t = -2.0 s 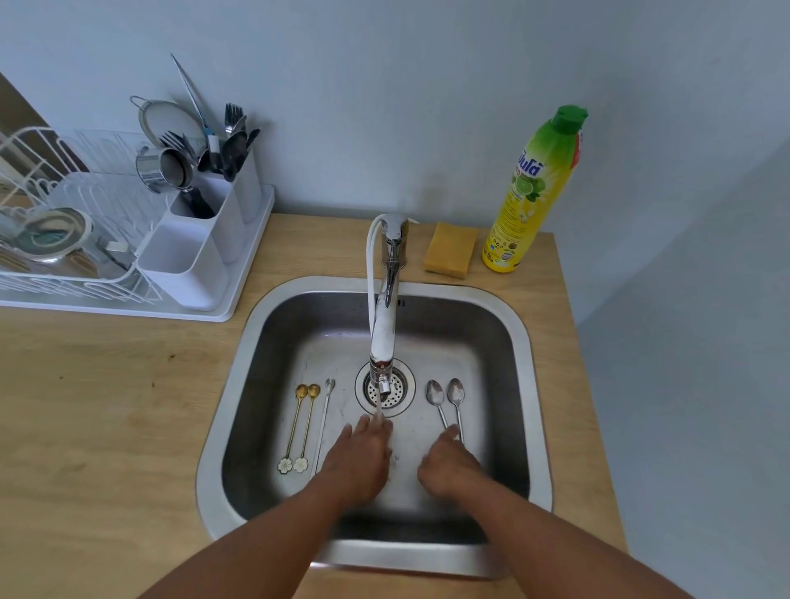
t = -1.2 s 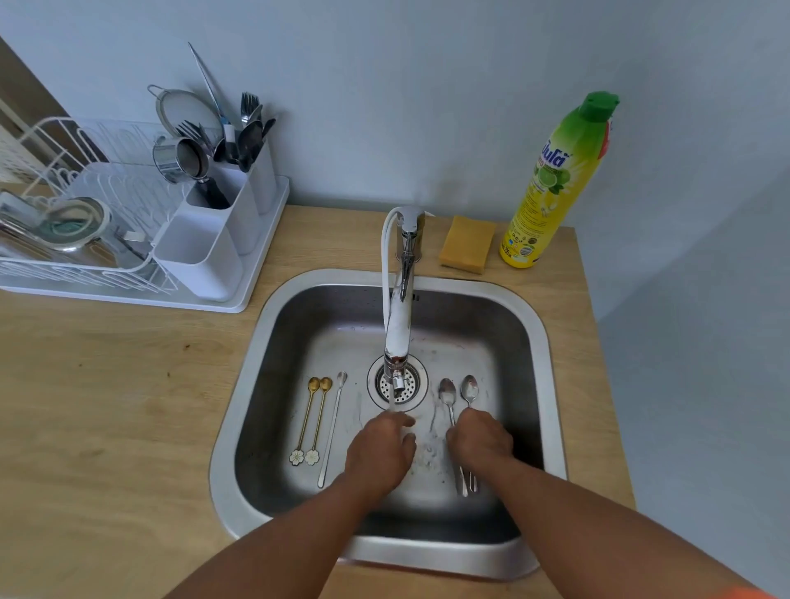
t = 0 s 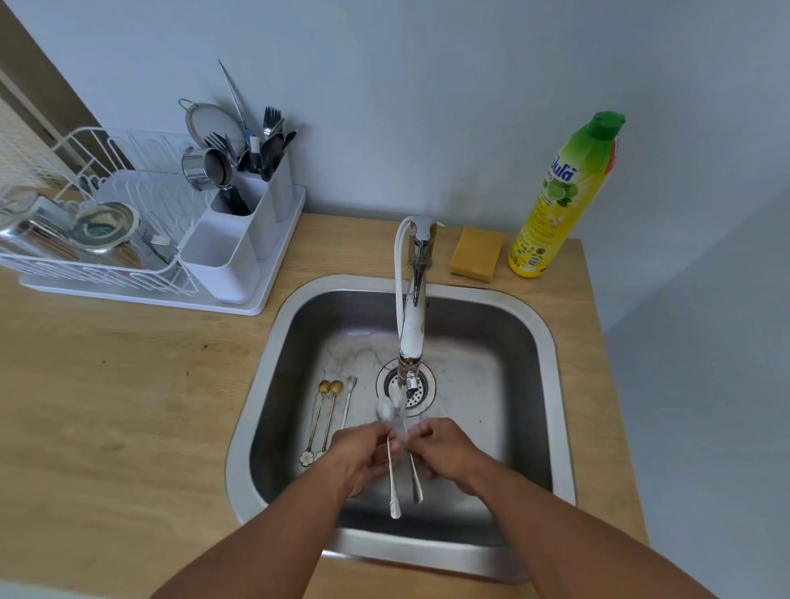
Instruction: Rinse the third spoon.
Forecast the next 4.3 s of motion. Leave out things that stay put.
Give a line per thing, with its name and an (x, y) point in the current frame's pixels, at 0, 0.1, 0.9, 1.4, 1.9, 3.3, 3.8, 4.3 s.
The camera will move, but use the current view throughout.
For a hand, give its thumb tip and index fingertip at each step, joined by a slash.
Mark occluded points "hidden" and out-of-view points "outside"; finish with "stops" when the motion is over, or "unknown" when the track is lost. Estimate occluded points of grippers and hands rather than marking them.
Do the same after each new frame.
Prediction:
silver spoon: (390, 459) (383, 459) (387, 465) (401, 464) (412, 467) (375, 466) (387, 454) (435, 456)
silver spoon: (409, 451) (399, 449) (413, 474) (430, 461) (431, 454) (393, 456) (403, 447) (450, 449)
left hand: (388, 429)/(394, 433) (378, 429)/(384, 432) (385, 432)/(391, 439) (397, 431)/(402, 441) (412, 428)/(421, 434) (398, 431)/(392, 430) (407, 420)/(399, 418) (456, 423)/(447, 420)
right hand: (403, 440)/(408, 444) (391, 442)/(397, 438) (409, 468)/(407, 461) (426, 455)/(425, 451) (431, 448)/(428, 446) (446, 399)/(469, 371) (415, 417)/(409, 425) (449, 439)/(452, 444)

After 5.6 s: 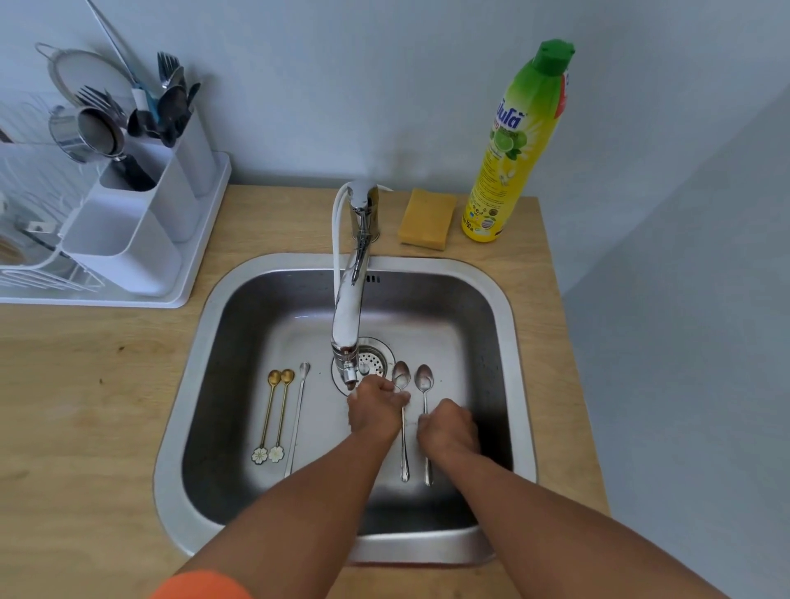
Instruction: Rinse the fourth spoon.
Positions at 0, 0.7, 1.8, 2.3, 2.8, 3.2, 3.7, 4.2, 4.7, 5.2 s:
slim long-handled silver fork: (296, 420) (296, 420) (295, 426) (308, 433) (372, 445) (390, 457) (394, 454) (397, 442) stops
left hand: (408, 393)/(395, 391) (283, 411)/(284, 422) (303, 414)/(294, 421) (318, 419)/(308, 425) (362, 420)/(353, 430) (367, 386)/(361, 391) (365, 386)/(362, 392) (359, 395)/(364, 388) (349, 376)/(366, 383) (363, 394)/(366, 386)
right hand: (425, 412)/(435, 416) (353, 434)/(350, 442) (341, 435)/(345, 448) (351, 421)/(346, 435) (370, 420)/(366, 427) (376, 421)/(375, 435) (375, 418)/(373, 433) (379, 416)/(369, 427) (375, 412)/(363, 427) (386, 411)/(372, 426)

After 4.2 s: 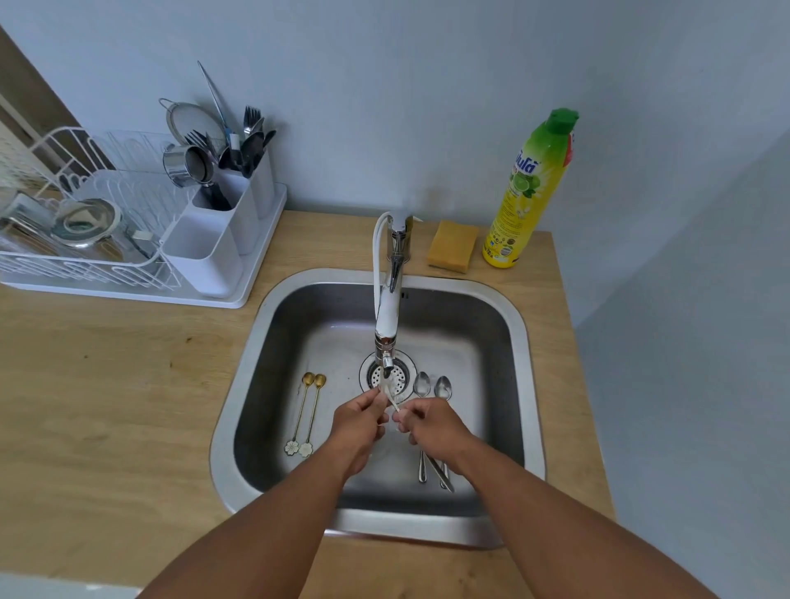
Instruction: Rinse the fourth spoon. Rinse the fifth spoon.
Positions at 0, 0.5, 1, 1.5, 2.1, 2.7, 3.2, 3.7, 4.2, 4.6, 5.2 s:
slim long-handled silver fork: (418, 436) (417, 440) (418, 437) (416, 435) (411, 440) (449, 434) (453, 436) (451, 428) stops
gold spoon with flower handle: (312, 415) (312, 415) (312, 415) (312, 415) (312, 415) (312, 415) (312, 413) (317, 418) (380, 435) (399, 441) (403, 436)
left hand: (385, 396)/(389, 391) (377, 377)/(392, 385) (389, 394)/(392, 388) (375, 374)/(388, 381) (386, 376)/(385, 376) (321, 397)/(318, 397) (310, 410)/(313, 414) (318, 411)/(310, 418) (385, 420)/(371, 436) (378, 411)/(381, 417) (387, 395)/(391, 400)
right hand: (402, 415)/(393, 423) (400, 410)/(389, 422) (410, 410)/(396, 423) (403, 408)/(391, 419) (401, 408)/(394, 414) (459, 415)/(453, 412) (458, 423)/(461, 420) (456, 407)/(463, 408) (380, 409)/(378, 422) (393, 420)/(391, 432) (394, 412)/(391, 423)

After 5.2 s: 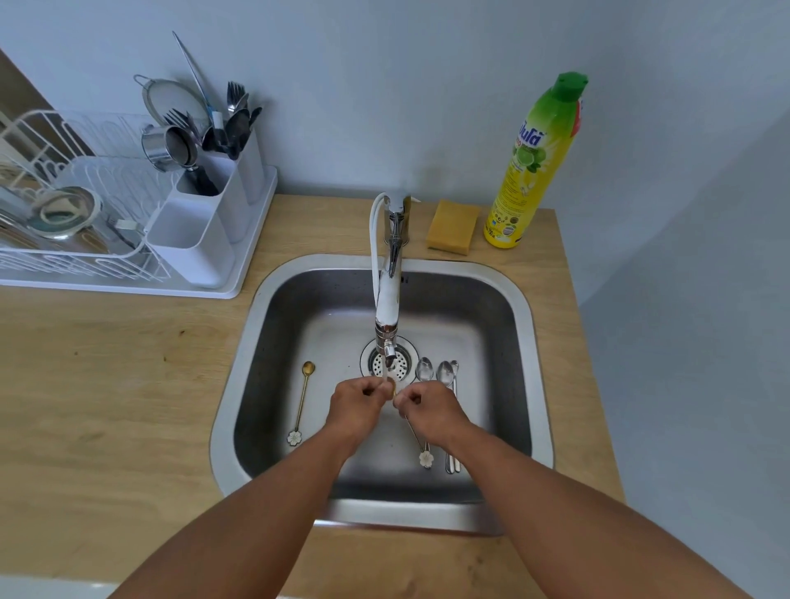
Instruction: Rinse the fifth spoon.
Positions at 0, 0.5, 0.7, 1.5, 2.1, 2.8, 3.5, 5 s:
gold spoon with flower handle: (407, 424) (415, 417) (413, 417) (415, 413) (416, 407) (411, 402) (390, 409) (375, 409)
left hand: (389, 383)/(394, 388) (386, 379)/(395, 383) (394, 385)/(393, 386) (393, 374)/(396, 382) (391, 373)/(403, 368) (378, 365)/(387, 366) (376, 363)/(380, 365) (380, 385)/(385, 396)
right hand: (397, 399)/(395, 411) (403, 395)/(401, 404) (400, 400)/(395, 408) (404, 389)/(397, 394) (403, 386)/(394, 394) (399, 379)/(392, 391) (389, 400)/(386, 412) (385, 381)/(378, 390)

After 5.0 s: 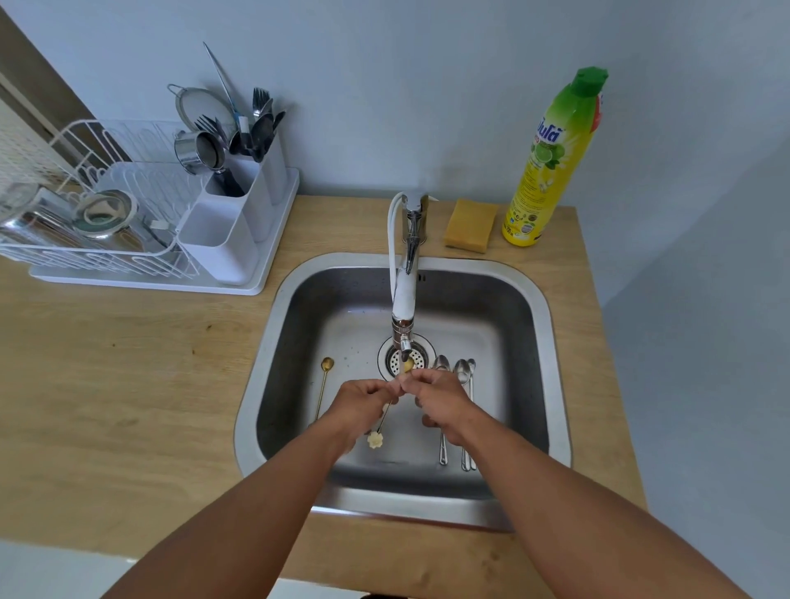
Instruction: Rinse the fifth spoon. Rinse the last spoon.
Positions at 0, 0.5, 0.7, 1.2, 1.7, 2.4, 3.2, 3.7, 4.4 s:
gold spoon with flower handle: (391, 404) (398, 383) (401, 388) (397, 403) (409, 393) (473, 404) (481, 409) stops
gold spoon with flower handle: (320, 399) (320, 399) (320, 399) (320, 399) (320, 399) (320, 399) (344, 404) (403, 418) (420, 421)
left hand: (396, 381)/(401, 392) (397, 390)/(396, 402) (402, 397)/(400, 408) (407, 382)/(406, 391) (411, 405)/(411, 413) (323, 397)/(316, 397) (343, 405)/(337, 418) (407, 408)/(399, 433) (399, 379)/(413, 388)
right hand: (401, 377)/(394, 386) (401, 370)/(400, 373) (406, 372)/(403, 375) (408, 374)/(404, 381) (409, 374)/(407, 377) (482, 404)/(480, 402) (447, 381)/(449, 388) (399, 398)/(398, 406) (409, 398)/(408, 409)

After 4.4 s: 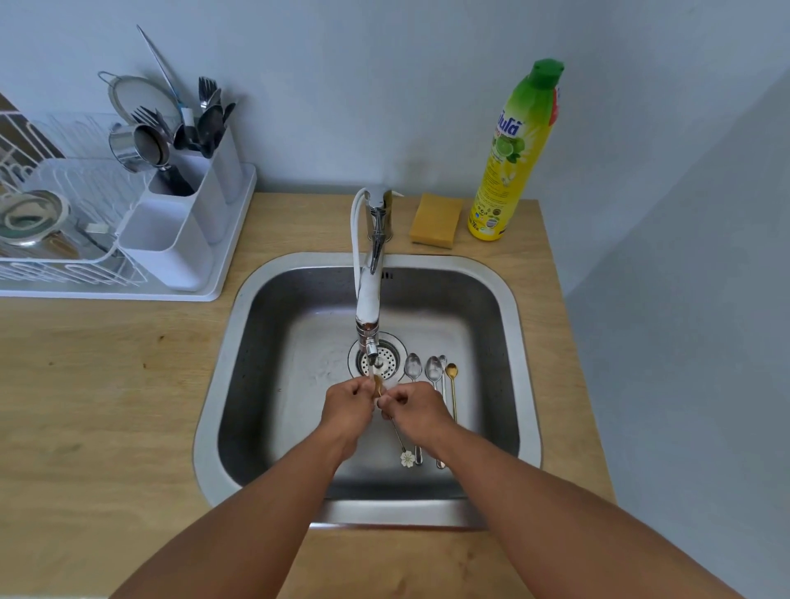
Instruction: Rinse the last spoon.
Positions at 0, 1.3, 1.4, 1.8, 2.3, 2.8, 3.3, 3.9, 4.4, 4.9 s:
gold spoon with flower handle: (393, 422) (397, 407) (397, 407) (397, 408) (394, 405) (371, 392) (377, 375) (372, 375) (373, 406) (374, 408)
left hand: (370, 380)/(385, 389) (366, 371)/(377, 381) (376, 375)/(382, 384) (366, 359)/(377, 375) (370, 368)/(377, 367) (363, 378)/(377, 393) (372, 383)/(380, 393) (366, 391)/(374, 403) (374, 422)/(374, 434) (375, 414)/(375, 425)
right hand: (381, 400)/(379, 411) (385, 390)/(378, 401) (390, 389)/(382, 401) (387, 390)/(383, 402) (388, 389)/(381, 401) (374, 365)/(367, 376) (382, 351)/(376, 355) (380, 352)/(374, 354) (376, 381)/(371, 384) (376, 379)/(371, 383)

